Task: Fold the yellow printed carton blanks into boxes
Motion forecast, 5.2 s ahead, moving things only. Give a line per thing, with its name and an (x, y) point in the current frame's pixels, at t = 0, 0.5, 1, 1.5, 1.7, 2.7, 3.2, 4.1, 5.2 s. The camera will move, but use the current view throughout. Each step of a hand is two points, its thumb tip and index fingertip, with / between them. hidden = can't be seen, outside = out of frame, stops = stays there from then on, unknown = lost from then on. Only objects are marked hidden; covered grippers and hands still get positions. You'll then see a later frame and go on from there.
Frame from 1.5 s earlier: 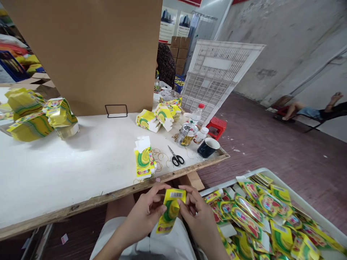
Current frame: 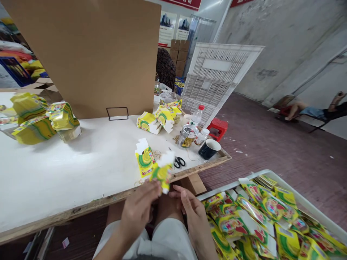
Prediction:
yellow printed carton: (162, 172) (165, 201) (172, 198) (175, 220) (176, 221) (174, 213) (192, 209) (226, 212) (226, 212)
yellow printed carton: (145, 159) (145, 159) (145, 159) (145, 159) (145, 159) (145, 159) (145, 159) (178, 177) (170, 198)
left hand: (151, 195)/(164, 187) (161, 195)/(173, 188) (170, 194)/(168, 181) (174, 220)/(173, 197) (175, 220)/(174, 198) (173, 208)/(175, 187) (168, 198)/(170, 178) (166, 209)/(180, 204) (170, 197)/(176, 190)
right hand: (181, 190)/(174, 188) (173, 200)/(171, 197) (175, 199)/(176, 205) (184, 204)/(179, 201) (185, 202)/(182, 210) (177, 201)/(179, 188) (197, 198)/(198, 193) unknown

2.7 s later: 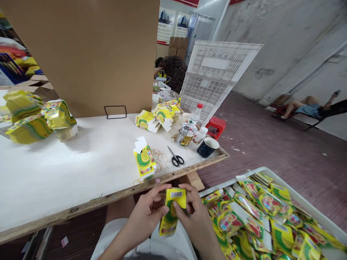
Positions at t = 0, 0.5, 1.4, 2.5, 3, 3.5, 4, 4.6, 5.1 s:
yellow printed carton: (172, 211) (190, 207) (221, 210) stops
yellow printed carton: (144, 158) (144, 158) (176, 175) (168, 196) (172, 197) (176, 192) (179, 192) (174, 196) (177, 216)
left hand: (171, 206)/(173, 186) (166, 197)/(168, 176) (165, 207)/(178, 203) (168, 196)/(174, 189) (171, 196)/(175, 189) (177, 203)/(177, 186) (175, 205)/(181, 192) (173, 199)/(166, 182) (176, 217)/(172, 198)
right hand: (175, 199)/(178, 186) (195, 196)/(196, 191) unknown

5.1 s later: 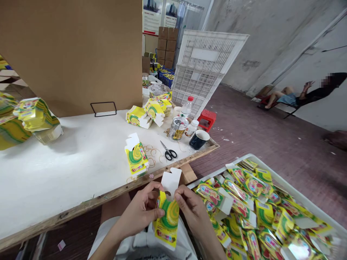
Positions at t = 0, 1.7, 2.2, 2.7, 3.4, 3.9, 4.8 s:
yellow printed carton: (137, 155) (137, 155) (137, 155) (133, 155) (145, 190) (151, 191) (159, 202)
left hand: (168, 211)/(165, 192) (156, 222)/(166, 192) unknown
right hand: (176, 193)/(174, 201) (201, 203)/(200, 197) (143, 178)/(140, 165) (141, 168)/(136, 168) (156, 207)/(154, 186) (155, 191)/(154, 190) (169, 185)/(166, 178)

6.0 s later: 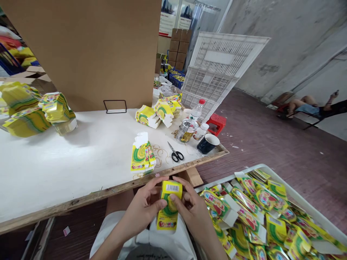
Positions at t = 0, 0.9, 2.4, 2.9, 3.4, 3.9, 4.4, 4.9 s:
yellow printed carton: (170, 205) (170, 204) (216, 212) stops
yellow printed carton: (139, 154) (139, 154) (167, 190) (167, 195) (175, 220) (174, 206) (175, 211) (178, 207)
left hand: (169, 199)/(171, 178) (171, 202)/(171, 179) (160, 200)/(161, 177) (167, 190)/(170, 184) (174, 217)/(173, 194) (172, 204)/(175, 184) (177, 207)/(177, 186) (180, 205)/(179, 185)
right hand: (171, 195)/(172, 179) (171, 193)/(173, 181) (176, 198)/(175, 190) (171, 200)/(170, 201) (183, 199)/(177, 202) (180, 198)/(178, 185) (177, 199)/(177, 186) (186, 195)/(181, 182)

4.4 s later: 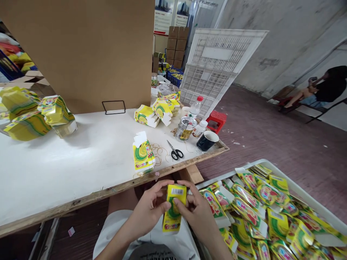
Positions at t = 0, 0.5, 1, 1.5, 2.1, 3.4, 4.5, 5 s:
yellow printed carton: (174, 207) (176, 204) (199, 210) (214, 208) (214, 208) (214, 208) (214, 208) hidden
yellow printed carton: (142, 152) (142, 152) (142, 152) (141, 153) (168, 188) (173, 208) (173, 205) (183, 206)
left hand: (175, 203)/(176, 184) (178, 201)/(177, 182) (170, 192)/(171, 173) (141, 174)/(149, 165) (152, 186)/(151, 161) (172, 209)/(170, 179) (176, 202)/(175, 184) (174, 196)/(174, 179)
right hand: (176, 196)/(176, 184) (184, 191)/(180, 179) (201, 198)/(198, 192) (174, 187)/(170, 186) (173, 193)/(173, 187) (183, 193)/(178, 191) (176, 194)/(177, 182) (194, 194)/(191, 188)

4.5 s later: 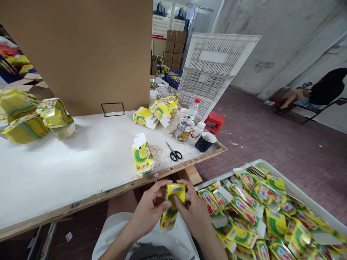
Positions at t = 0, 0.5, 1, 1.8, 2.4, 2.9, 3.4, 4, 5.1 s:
yellow printed carton: (172, 206) (182, 207) (227, 205) stops
yellow printed carton: (142, 154) (142, 154) (150, 157) (161, 193) (169, 194) (177, 199) (184, 189) (218, 213) outside
left hand: (175, 202)/(173, 184) (172, 197)/(173, 180) (147, 177)/(156, 172) (165, 191)/(169, 185) (171, 194)/(174, 189) (176, 203)/(178, 196) (181, 192)/(174, 176) (207, 216)/(198, 181) outside/(229, 225)
right hand: (175, 195)/(176, 183) (193, 194)/(189, 188) (179, 185)/(174, 183) (168, 199)/(167, 197) (174, 198)/(169, 199) (179, 197)/(180, 185) (189, 190)/(191, 182) (222, 203)/(216, 199) (230, 248)/(235, 227)

